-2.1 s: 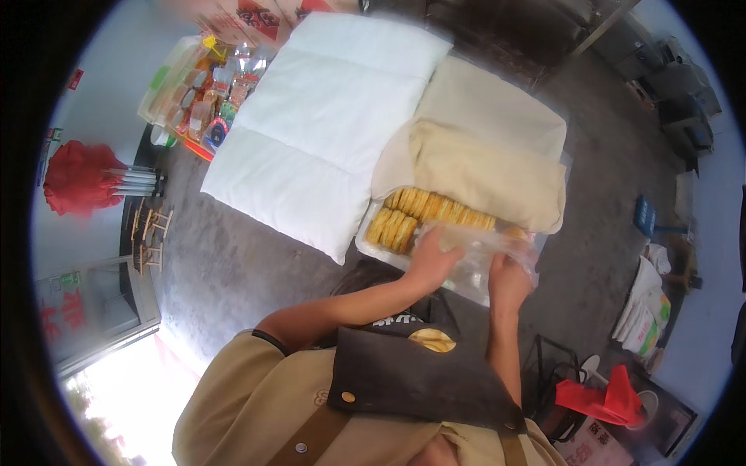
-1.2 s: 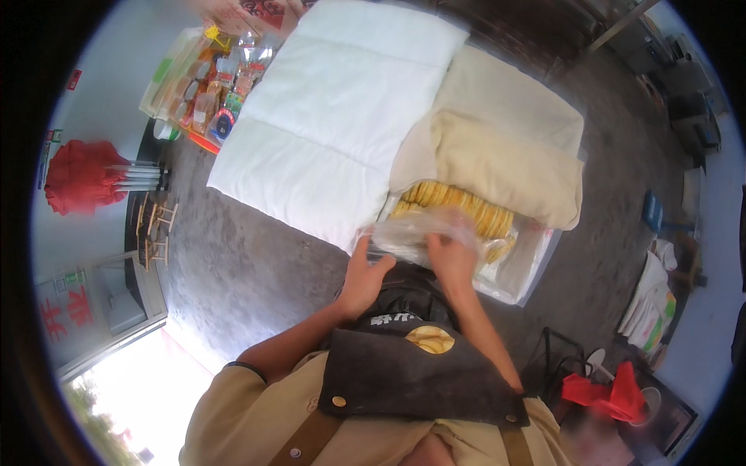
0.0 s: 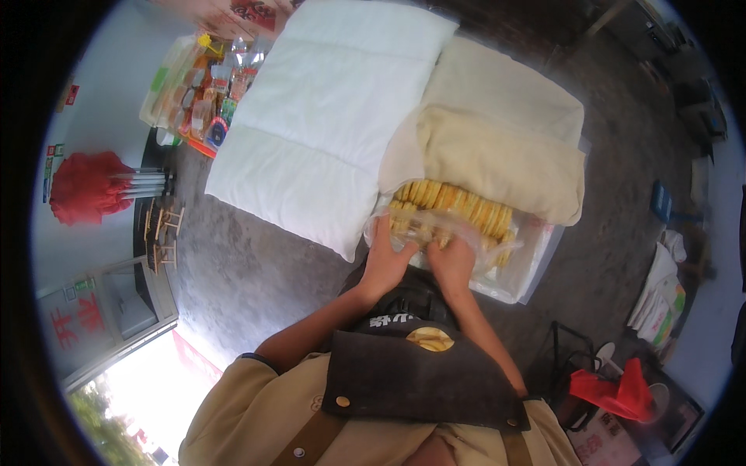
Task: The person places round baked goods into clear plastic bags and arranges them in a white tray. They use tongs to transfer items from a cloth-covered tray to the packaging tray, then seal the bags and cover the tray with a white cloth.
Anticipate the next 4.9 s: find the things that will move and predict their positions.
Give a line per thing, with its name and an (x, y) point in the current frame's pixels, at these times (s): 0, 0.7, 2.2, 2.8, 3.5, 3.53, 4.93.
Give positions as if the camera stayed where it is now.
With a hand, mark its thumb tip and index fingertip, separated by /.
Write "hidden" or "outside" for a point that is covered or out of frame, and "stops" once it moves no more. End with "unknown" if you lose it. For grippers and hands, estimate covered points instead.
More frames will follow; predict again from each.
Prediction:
clear plastic bag: (425, 230) (421, 226) (469, 221) (469, 231) (417, 239) (416, 239) (406, 226)
stack of round pastries: (409, 224) (416, 224) (467, 220) (469, 228) (414, 240) (413, 240) hidden
left hand: (412, 243)/(391, 209) (409, 225)/(398, 206) (446, 185)/(442, 197) (405, 210)/(393, 215) (376, 228)/(376, 203) (380, 229)/(380, 204) (406, 212)/(412, 222)
right hand: (437, 240)/(452, 222) (423, 234)/(435, 223) (501, 222)/(496, 228) (529, 245)/(537, 249) (447, 246)/(460, 251) (449, 247)/(462, 253) (408, 219)/(409, 212)

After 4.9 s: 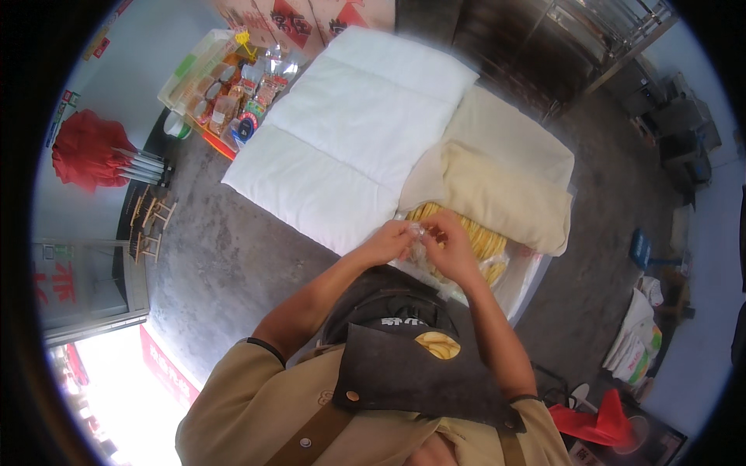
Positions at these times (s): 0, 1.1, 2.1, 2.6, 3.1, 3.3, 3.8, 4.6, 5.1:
clear plastic bag: (417, 242) (416, 251) (416, 247) (412, 249) (417, 246) (416, 247) (414, 248) (426, 249) (431, 254)
left hand: (417, 230)/(421, 242) (417, 254)/(420, 251) (391, 241)/(403, 243) (416, 227)/(429, 237) (416, 237)/(415, 242) (414, 236)/(414, 242) (414, 242)/(410, 238) (410, 254)/(411, 246) (416, 258)/(415, 254)
right hand: (423, 234)/(424, 228) (415, 242)/(412, 245) (437, 239)/(441, 239) (421, 254)/(415, 248) (427, 243)/(428, 234) (423, 251)/(427, 241) (419, 245)/(420, 238) (442, 259)/(445, 248) (486, 282)/(497, 268)

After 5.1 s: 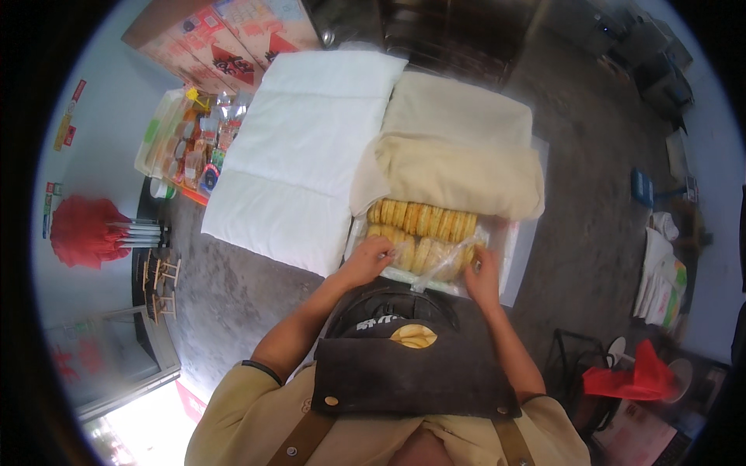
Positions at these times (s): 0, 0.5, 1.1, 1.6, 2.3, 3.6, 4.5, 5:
bunch of clear plastic bags: hidden hidden (466, 288) (473, 267) (469, 280) (487, 294) (467, 300) (501, 342)
left hand: (389, 258)/(388, 254) (369, 253)/(368, 237) (389, 279)/(395, 254) (384, 290)/(385, 266) (385, 285)/(385, 261) (384, 286)/(385, 263) (387, 283)/(388, 262) (390, 283)/(391, 261)
right hand: (470, 264)/(477, 247) (520, 307)/(524, 303) (467, 295)/(465, 291) (470, 277)/(467, 271) (469, 284)/(462, 282) (489, 291)/(479, 282) (466, 315)/(466, 310) (497, 355)/(498, 352)

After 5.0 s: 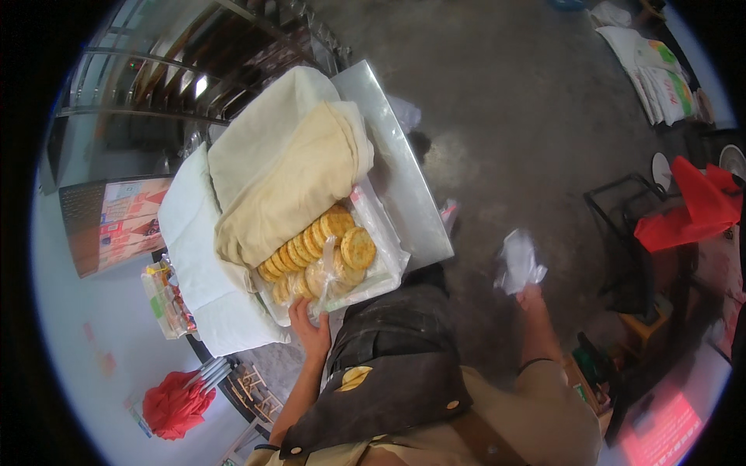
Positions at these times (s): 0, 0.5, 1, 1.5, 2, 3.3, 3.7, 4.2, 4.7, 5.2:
bunch of clear plastic bags: (519, 262) (385, 161) (235, 242) (234, 217) (219, 143) (256, 168) stops
clear plastic bag: hidden hidden hidden hidden hidden hidden (322, 161) (311, 189) (273, 262) (301, 270)
beige cloth: (289, 165) (289, 165) (294, 150) (282, 146) (290, 135) (259, 131) stops
left hand: (324, 314)/(309, 299) (338, 308)/(313, 280) (244, 253)/(241, 249) (232, 227)/(235, 223) (220, 162)/(210, 161) (250, 191)/(225, 188) (304, 196)/(287, 179) (274, 207)/(273, 204) (243, 268)/(239, 263) (308, 296)/(306, 291)
right hand: (523, 278)/(522, 273) (371, 217)/(371, 185) (312, 232)/(295, 200) (341, 137)/(326, 125) (315, 116)/(299, 100) (336, 149)/(340, 151) (353, 173)/(356, 165) (350, 205)/(353, 191) (286, 250)/(291, 252) (288, 279)/(313, 290)

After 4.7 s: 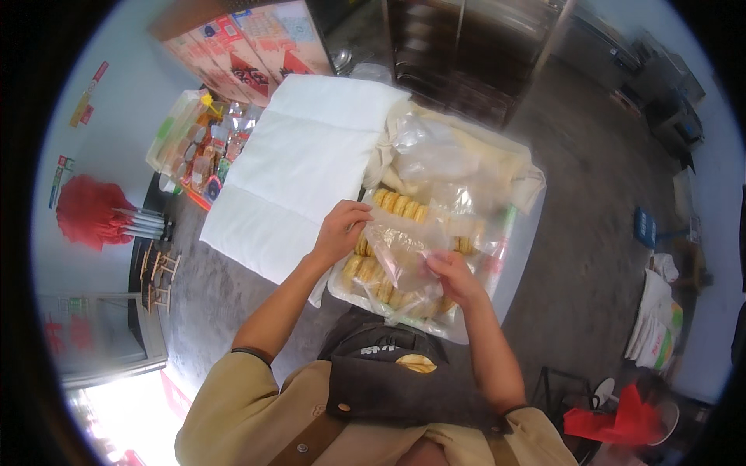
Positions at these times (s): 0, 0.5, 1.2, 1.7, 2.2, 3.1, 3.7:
clear plastic bag: (403, 250) (417, 277) (391, 334) (428, 295) (426, 284) (434, 263) (441, 260)
left hand: (363, 223)/(368, 217) (399, 298)/(399, 292) (377, 312)/(377, 309) (384, 282)/(393, 284) (379, 271)/(388, 267) (435, 271)/(416, 254) (440, 242)/(438, 251)
right hand: (433, 257)/(421, 257) (398, 272)/(407, 296) (418, 318)/(414, 323) (478, 302)/(475, 286) (461, 276)/(479, 264) (454, 266)/(452, 266) (461, 253)/(454, 255)

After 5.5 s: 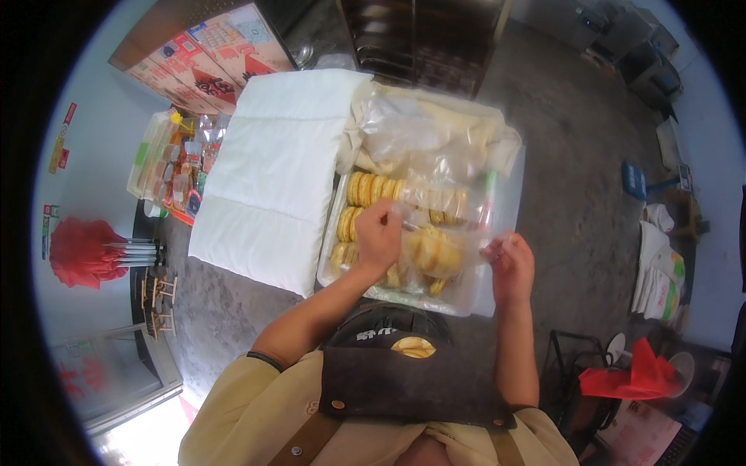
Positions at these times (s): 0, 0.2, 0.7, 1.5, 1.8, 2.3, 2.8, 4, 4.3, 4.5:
clear plastic bag: (437, 248) (434, 259) (434, 272) (450, 247) (455, 243) (448, 239) (447, 237) stops
stack of round pastries: (434, 250) (437, 263) (438, 284) (454, 248) stops
left hand: (396, 205)/(406, 211) (394, 224)/(403, 239) (358, 240)/(374, 250) (413, 251)/(409, 240) (460, 238)/(468, 228) (463, 248)/(466, 260) (456, 247)/(460, 250) (420, 280)/(410, 242) (420, 283)/(416, 248) (419, 284)/(419, 252)
right hand: (504, 243)/(499, 242) (495, 257)/(484, 256) (536, 291)/(529, 283) (493, 264)/(497, 263) (477, 250)/(480, 246) (467, 252)/(471, 247) (471, 267)/(472, 259) (456, 253)/(454, 236) (458, 236)/(461, 233) (461, 232)/(463, 229)

